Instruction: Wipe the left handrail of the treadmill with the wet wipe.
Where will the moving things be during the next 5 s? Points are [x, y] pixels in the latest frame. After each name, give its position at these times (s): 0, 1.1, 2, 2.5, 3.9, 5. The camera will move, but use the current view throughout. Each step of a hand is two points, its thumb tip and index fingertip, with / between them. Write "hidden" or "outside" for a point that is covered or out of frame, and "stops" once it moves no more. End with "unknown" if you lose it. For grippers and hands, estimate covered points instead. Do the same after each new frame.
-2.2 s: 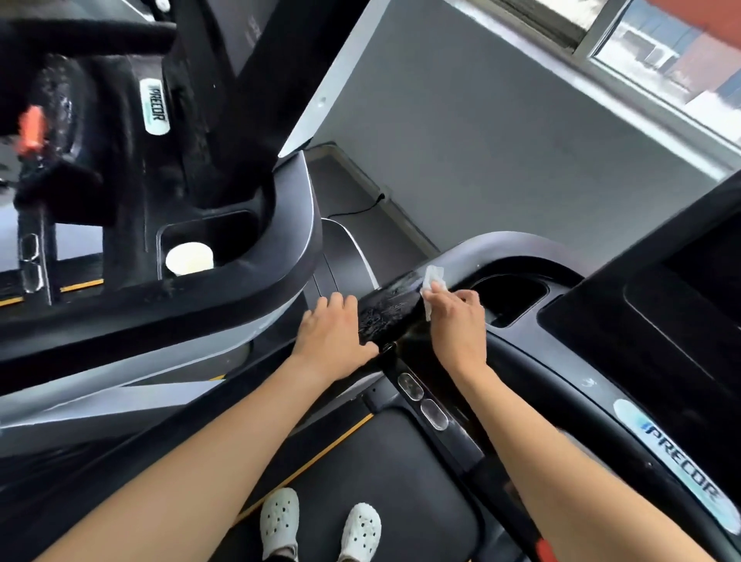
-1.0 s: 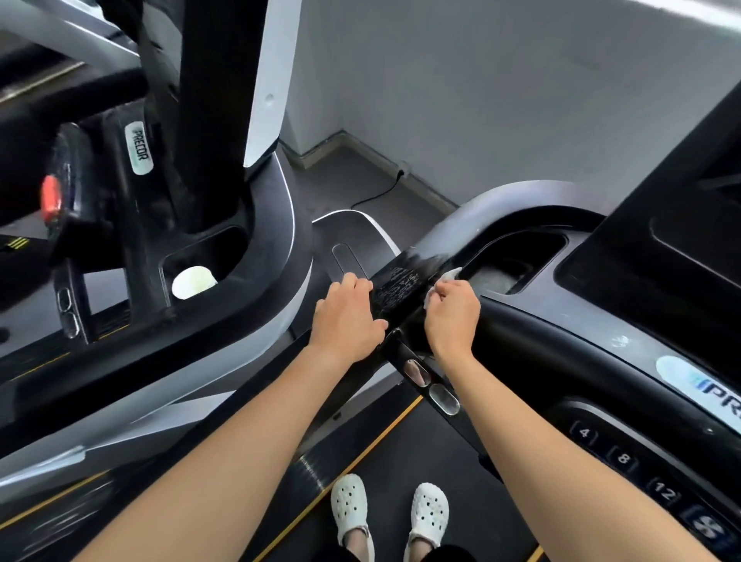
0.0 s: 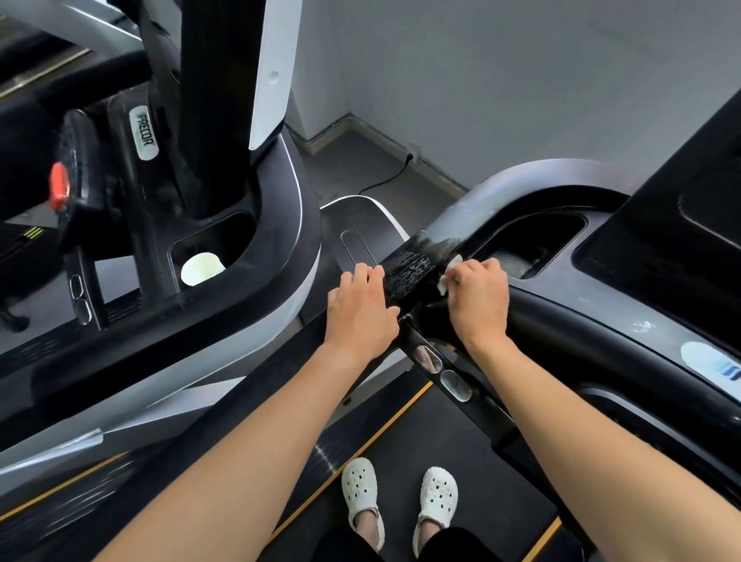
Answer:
white wet wipe: [449, 271] [451, 274] [446, 278] [449, 263] [387, 240] [425, 213]
left hand: [398, 301]/[378, 263] [397, 303]/[377, 262] [399, 306]/[382, 274] [417, 276]/[383, 263] [414, 274]/[387, 249] [424, 248]/[398, 241]
right hand: [452, 276]/[452, 284] [453, 272]/[449, 282] [460, 288]/[451, 293] [449, 271]/[447, 280] [405, 248]/[398, 253] [453, 239]/[433, 223]

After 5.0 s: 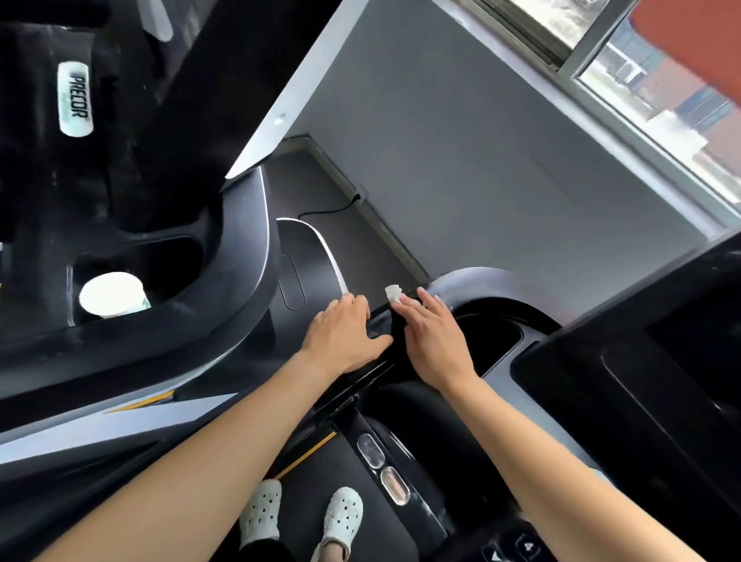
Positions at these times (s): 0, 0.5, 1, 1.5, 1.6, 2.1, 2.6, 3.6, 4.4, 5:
white wet wipe: [395, 294] [397, 294] [417, 301] [449, 301] [437, 305] [426, 311] [436, 313] [457, 316] [436, 294] [451, 277]
left hand: [392, 334]/[365, 318] [385, 341]/[361, 325] [386, 339]/[363, 324] [394, 336]/[389, 310] [398, 336]/[393, 308] [405, 336]/[388, 310] [405, 336]/[392, 306] [415, 341]/[407, 314] [414, 340]/[405, 309] [415, 339]/[406, 307]
right hand: [416, 328]/[400, 306] [416, 325]/[399, 305] [427, 321]/[417, 309] [451, 336]/[443, 305] [437, 340]/[427, 311] [427, 333]/[421, 327] [431, 337]/[425, 323] [455, 328]/[450, 324] [445, 326]/[433, 313] [459, 310]/[442, 298]

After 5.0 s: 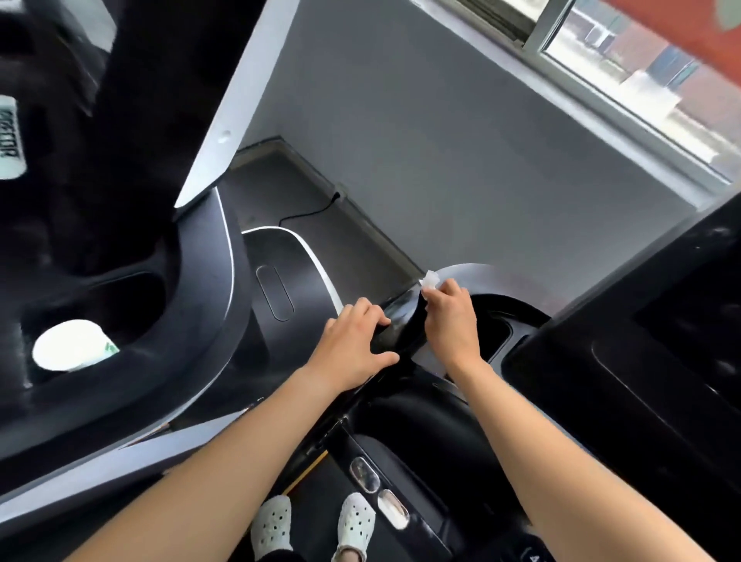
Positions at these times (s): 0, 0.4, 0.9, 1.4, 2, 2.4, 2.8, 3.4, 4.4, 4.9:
white wet wipe: [431, 280] [389, 287] [374, 295] [386, 292] [427, 267] [422, 270] [386, 286] [409, 278] [426, 282] [435, 263]
left hand: [399, 351]/[387, 319] [399, 352]/[386, 321] [399, 352]/[384, 320] [397, 352]/[385, 321] [410, 337]/[390, 297] [417, 329]/[394, 296] [417, 329]/[394, 295] [419, 328]/[393, 298] [433, 314]/[420, 284] [444, 311]/[425, 280]
right hand: [442, 313]/[424, 303] [418, 321]/[396, 299] [405, 303]/[387, 302] [408, 298]/[398, 298] [436, 285]/[430, 278] [437, 289]/[429, 280] [402, 286]/[394, 300] [425, 299]/[416, 282] [441, 319]/[428, 291] [445, 305]/[440, 269]

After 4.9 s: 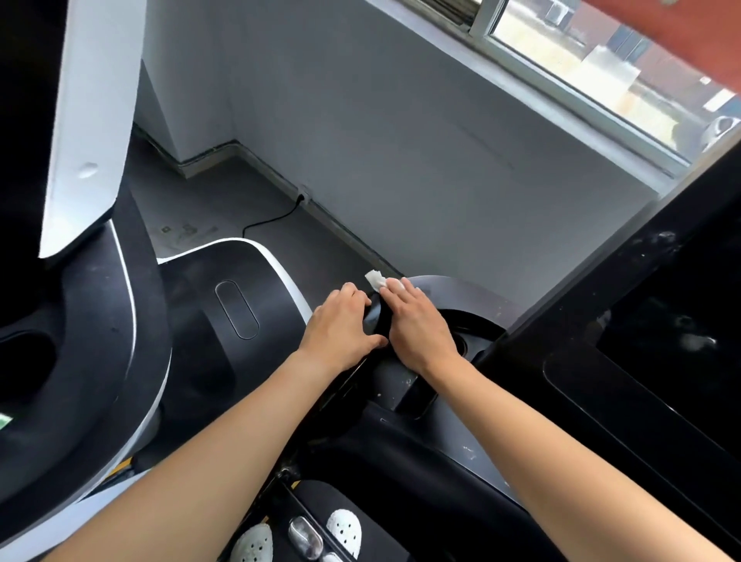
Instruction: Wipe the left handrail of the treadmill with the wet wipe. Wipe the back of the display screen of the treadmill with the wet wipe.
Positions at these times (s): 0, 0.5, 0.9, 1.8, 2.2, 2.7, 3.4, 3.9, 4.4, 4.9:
white wet wipe: [377, 280] [386, 277] [397, 278] [410, 274] [442, 264] [426, 292] [478, 303] [475, 285] [476, 295] [485, 284]
left hand: [388, 335]/[368, 301] [387, 335]/[366, 301] [388, 333]/[369, 299] [394, 329]/[391, 293] [395, 329]/[392, 294] [431, 296]/[419, 289] [462, 315]/[481, 298] [466, 304]/[474, 284] [458, 312]/[475, 292] [484, 304]/[486, 281]
right hand: [392, 326]/[384, 286] [398, 305]/[391, 281] [404, 311]/[404, 287] [414, 306]/[418, 277] [434, 294]/[446, 276] [447, 320]/[432, 302] [494, 353]/[500, 351] [529, 342]/[552, 316] [524, 340]/[550, 317] [521, 339]/[550, 316]

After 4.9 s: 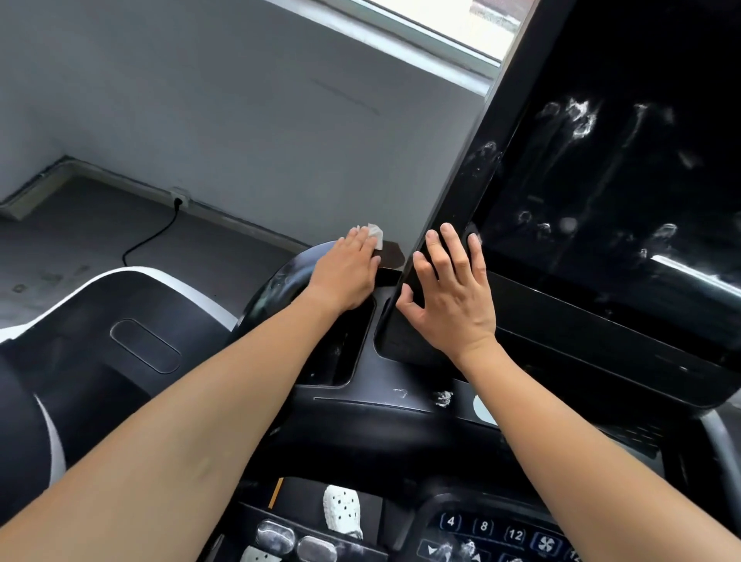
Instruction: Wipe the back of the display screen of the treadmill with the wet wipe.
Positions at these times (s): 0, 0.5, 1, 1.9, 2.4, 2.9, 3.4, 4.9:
white wet wipe: [373, 236] [365, 256] [372, 292] [368, 314] [355, 380] [335, 393] [320, 385] [378, 416]
left hand: [376, 256]/[373, 233] [345, 289]/[363, 252] [363, 313]/[385, 281] [372, 339]/[382, 302] [340, 418]/[374, 384] [322, 432]/[353, 389] [300, 447]/[316, 406] [355, 450]/[379, 422]
right hand: [412, 277]/[429, 248] [413, 282]/[428, 254] [414, 297]/[415, 286] [410, 343]/[406, 330] [408, 370]/[401, 354] [403, 393]/[394, 369] [380, 400]/[370, 381] [388, 428]/[368, 404]

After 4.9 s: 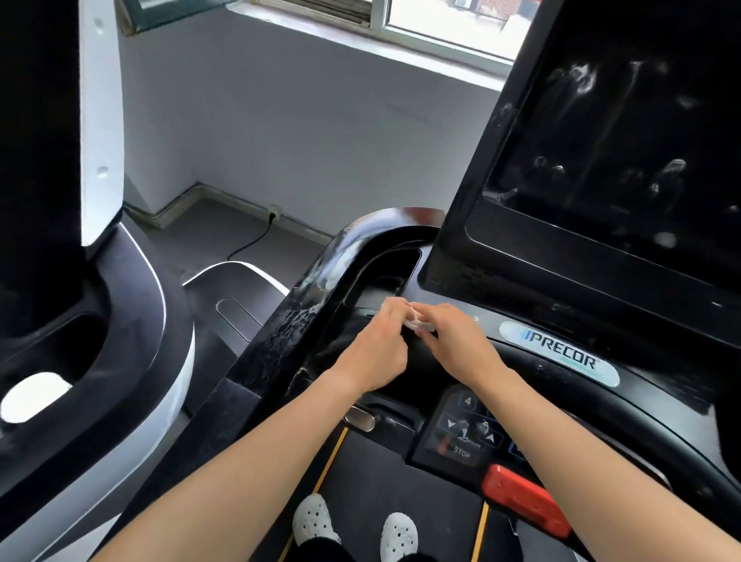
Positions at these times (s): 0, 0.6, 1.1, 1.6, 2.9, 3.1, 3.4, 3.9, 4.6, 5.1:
white wet wipe: [413, 319] [403, 305] [400, 297] [396, 291] [435, 309] [419, 303] [458, 307] [438, 318] [442, 305] [466, 305]
left hand: [393, 341]/[413, 321] [403, 324]/[390, 311] [405, 323]/[388, 305] [405, 323]/[389, 301] [406, 325]/[389, 306] [408, 324]/[391, 305] [406, 324]/[390, 306] [401, 329]/[389, 310] [412, 322]/[398, 307] [440, 319]/[426, 308]
right hand: [421, 331]/[406, 310] [412, 325]/[404, 320] [405, 313]/[407, 314] [405, 316]/[399, 301] [451, 322]/[456, 331] [426, 317]/[431, 332] [464, 316]/[469, 337] [450, 333]/[458, 351] [445, 323]/[455, 323] [468, 316]/[469, 330]

